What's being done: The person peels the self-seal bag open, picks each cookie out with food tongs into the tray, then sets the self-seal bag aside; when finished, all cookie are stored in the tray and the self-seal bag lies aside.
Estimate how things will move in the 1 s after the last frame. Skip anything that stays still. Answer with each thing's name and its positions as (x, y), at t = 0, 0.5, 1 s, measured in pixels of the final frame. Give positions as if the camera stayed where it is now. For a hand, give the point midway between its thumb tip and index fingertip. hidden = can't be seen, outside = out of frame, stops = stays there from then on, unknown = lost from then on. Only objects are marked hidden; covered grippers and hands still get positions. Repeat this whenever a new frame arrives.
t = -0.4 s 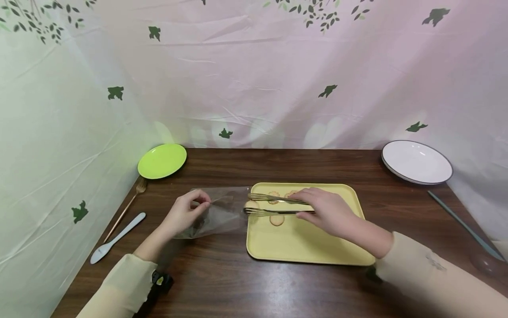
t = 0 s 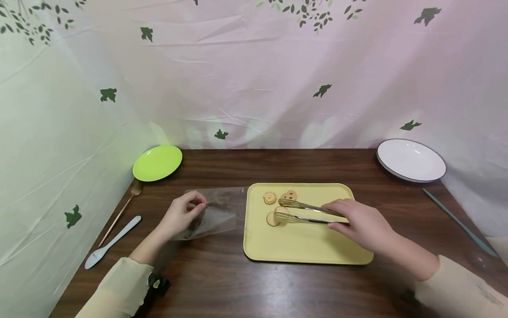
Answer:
metal food tongs: (314, 213) (326, 216) (363, 191)
right hand: (330, 218) (344, 221) (379, 202)

